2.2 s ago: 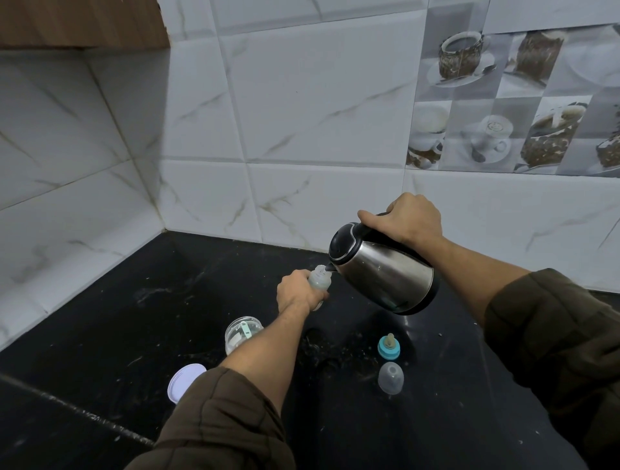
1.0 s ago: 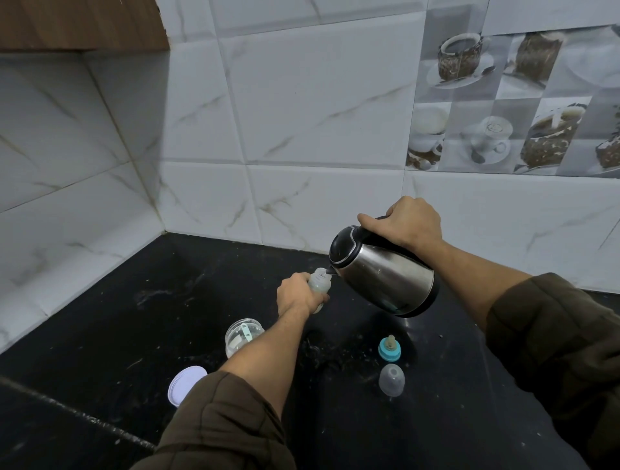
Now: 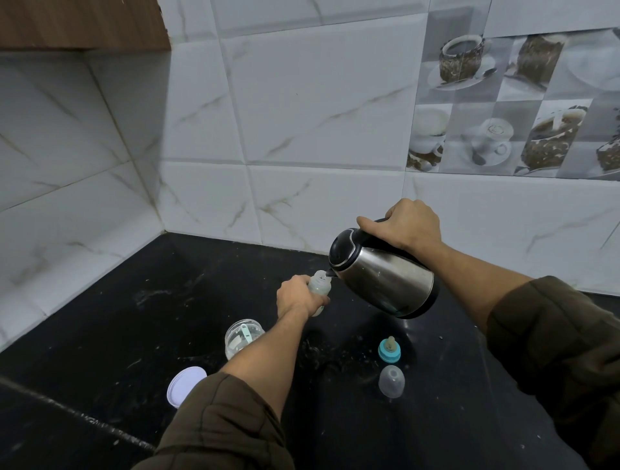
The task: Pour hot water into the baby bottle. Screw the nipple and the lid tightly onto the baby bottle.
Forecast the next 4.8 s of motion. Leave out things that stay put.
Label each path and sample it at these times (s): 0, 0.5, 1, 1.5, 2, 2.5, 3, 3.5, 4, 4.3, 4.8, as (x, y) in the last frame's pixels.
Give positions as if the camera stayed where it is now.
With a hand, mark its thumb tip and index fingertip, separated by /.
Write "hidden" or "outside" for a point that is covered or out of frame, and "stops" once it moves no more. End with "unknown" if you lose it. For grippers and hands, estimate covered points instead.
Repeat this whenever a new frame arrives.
stainless steel electric kettle: (385, 274) (385, 275) (384, 274) (377, 270) (369, 274) stops
clear plastic baby bottle: (319, 290) (319, 290) (319, 291) (320, 281) (322, 286) (326, 291) (332, 292) (327, 309) (326, 335) (322, 342) (320, 343)
bottle nipple with turquoise ring: (389, 350) (389, 350) (389, 350) (389, 350) (389, 350) (389, 350) (389, 350) (389, 350) (390, 356) (385, 349) (315, 307)
left hand: (329, 298)/(317, 288) (331, 299)/(318, 288) (330, 299)/(318, 289) (334, 282)/(319, 276) (335, 289)/(320, 284) (339, 295)/(326, 289) (345, 296)/(331, 289) (340, 316)/(325, 305) (341, 342)/(324, 332) (336, 348)/(321, 337) (333, 356)/(317, 334)
right hand: (361, 219)/(397, 235) (361, 219)/(397, 236) (360, 219)/(394, 236) (384, 215)/(413, 232) (396, 229)/(406, 253) (404, 234)/(411, 260) (403, 232)/(417, 238) (381, 274)/(391, 285) (387, 355)/(388, 343) (392, 349)/(388, 340) (315, 315)/(312, 301)

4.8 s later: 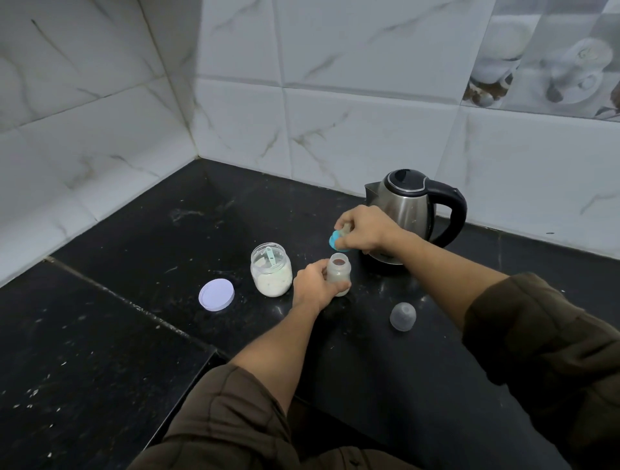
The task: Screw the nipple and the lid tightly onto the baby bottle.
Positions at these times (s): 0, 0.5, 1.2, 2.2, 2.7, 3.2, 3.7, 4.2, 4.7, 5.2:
bottle nipple with turquoise ring: (338, 239) (336, 259) (337, 258) (336, 258) (336, 257) (336, 258) (336, 257) (334, 260) (338, 266) (336, 257)
right hand: (337, 245)/(336, 233) (339, 264)/(333, 251) (331, 264)/(340, 253) (334, 264)/(335, 251) (324, 261)/(344, 250) (326, 269)/(334, 245) (322, 261)/(347, 251) (331, 264)/(336, 250) (324, 260)/(335, 248) (328, 268)/(339, 251)

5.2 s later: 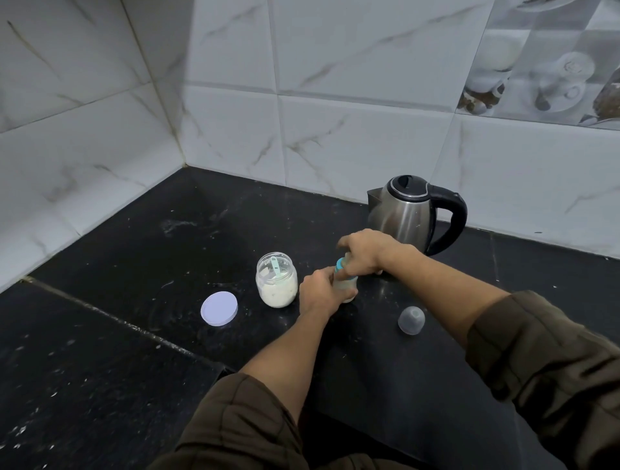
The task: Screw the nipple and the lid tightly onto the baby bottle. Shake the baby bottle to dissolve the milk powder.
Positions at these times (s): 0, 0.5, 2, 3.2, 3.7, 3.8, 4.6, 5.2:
clear dome bottle cap: (411, 321) (411, 321) (411, 321) (410, 323) (350, 236) (347, 246) (346, 263) (343, 241)
left hand: (355, 292)/(343, 278) (353, 292)/(344, 279) (352, 289)/(343, 279) (365, 292)/(340, 265) (363, 284)/(336, 257) (361, 282)/(341, 260) (362, 284)/(345, 268) (358, 265)/(342, 253)
right hand: (337, 276)/(345, 258) (341, 275)/(346, 256) (337, 271)/(345, 257) (420, 331)/(416, 322) (347, 243)/(345, 227) (345, 250)/(341, 235) (347, 269)/(348, 256) (359, 283)/(359, 214)

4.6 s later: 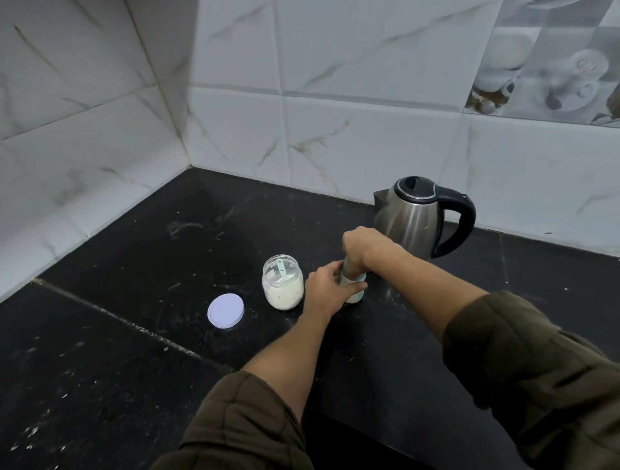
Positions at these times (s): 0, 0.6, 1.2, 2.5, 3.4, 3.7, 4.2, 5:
clear plastic baby bottle: (354, 289) (352, 277) (352, 223) (335, 81) (324, 108) (325, 110) (317, 132) (307, 102)
bottle nipple with turquoise ring: (353, 274) (350, 256) (352, 196) (376, 57) (353, 63) (357, 69) (335, 77) hidden
clear dome bottle cap: (353, 266) (349, 243) (352, 180) (397, 50) (366, 42) (373, 57) (340, 57) hidden
left hand: (369, 286)/(351, 270) (364, 267)/(348, 255) (362, 199)/(350, 196) (290, 190)/(283, 188) (300, 189)/(297, 186) (304, 188)/(302, 188) (303, 187)/(300, 183) (290, 192)/(290, 188)
right hand: (354, 271)/(355, 258) (366, 286)/(366, 215) (342, 215)/(357, 157) (358, 52)/(390, 46) (336, 76)/(364, 34) (332, 87)/(356, 56) (328, 92)/(332, 60) (321, 67)/(310, 89)

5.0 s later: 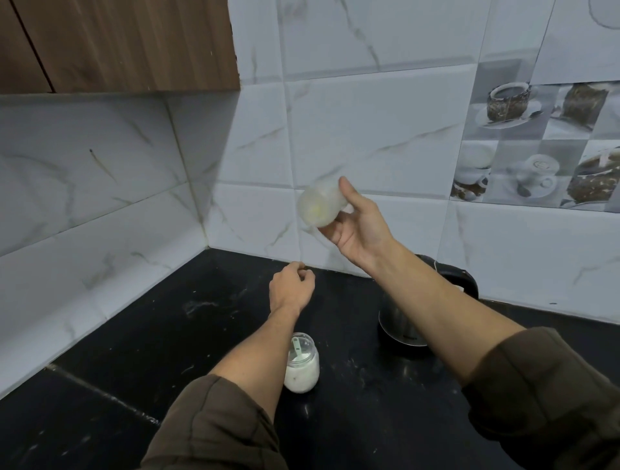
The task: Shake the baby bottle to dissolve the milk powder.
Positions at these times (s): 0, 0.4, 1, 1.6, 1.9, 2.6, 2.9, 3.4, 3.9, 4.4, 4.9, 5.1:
clear plastic baby bottle: (323, 204) (324, 188) (328, 218) (339, 198) (329, 209) (340, 172) (322, 209) (320, 215) (321, 213) (317, 205) (323, 208) (341, 169)
bottle nipple with turquoise ring: hidden hidden (342, 188) (365, 174) (349, 176) (373, 154) (338, 170) (332, 174) (333, 172) (330, 166) (335, 169) (342, 168)
clear dome bottle cap: hidden hidden hidden hidden (357, 170) (384, 150) (346, 154) (337, 158) (338, 157) (335, 153) (340, 159) hidden
left hand: (306, 272)/(305, 268) (305, 272)/(303, 267) (315, 264)/(311, 257) (316, 263)/(311, 256) (313, 261)/(307, 255) (306, 259)/(302, 251) (309, 256)/(304, 250) stops
right hand: (334, 181)/(324, 192) (341, 173)/(335, 182) (341, 188)/(335, 190) (359, 169)/(349, 173) (342, 180)/(340, 173) (360, 151)/(365, 149) (335, 180)/(341, 154) (329, 184)/(329, 158) (334, 177)/(332, 158) (327, 174)/(327, 156) (338, 164)/(333, 166) (356, 150)/(348, 159)

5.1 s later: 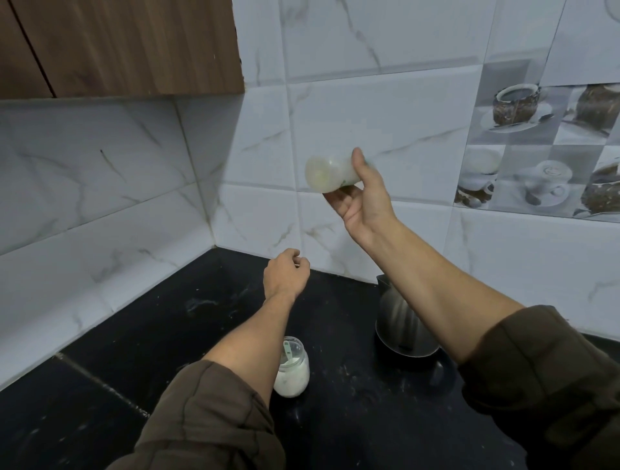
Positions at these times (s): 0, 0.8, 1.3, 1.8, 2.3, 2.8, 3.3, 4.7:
clear plastic baby bottle: (329, 173) (321, 180) (327, 166) (321, 179) (312, 189) (307, 195) (297, 211) (304, 208)
bottle nipple with turquoise ring: (329, 173) (358, 168) (353, 167) (349, 166) (344, 166) (335, 162) (318, 172) (322, 168)
clear dome bottle cap: hidden hidden hidden hidden (356, 162) (349, 151) (327, 159) (329, 158)
right hand: (342, 155)/(338, 163) (338, 159)/(338, 164) (344, 148)/(336, 162) (331, 161)/(321, 176) (327, 166)/(339, 161) (316, 174)/(340, 150) (308, 177)/(323, 158) (319, 171)/(317, 165)

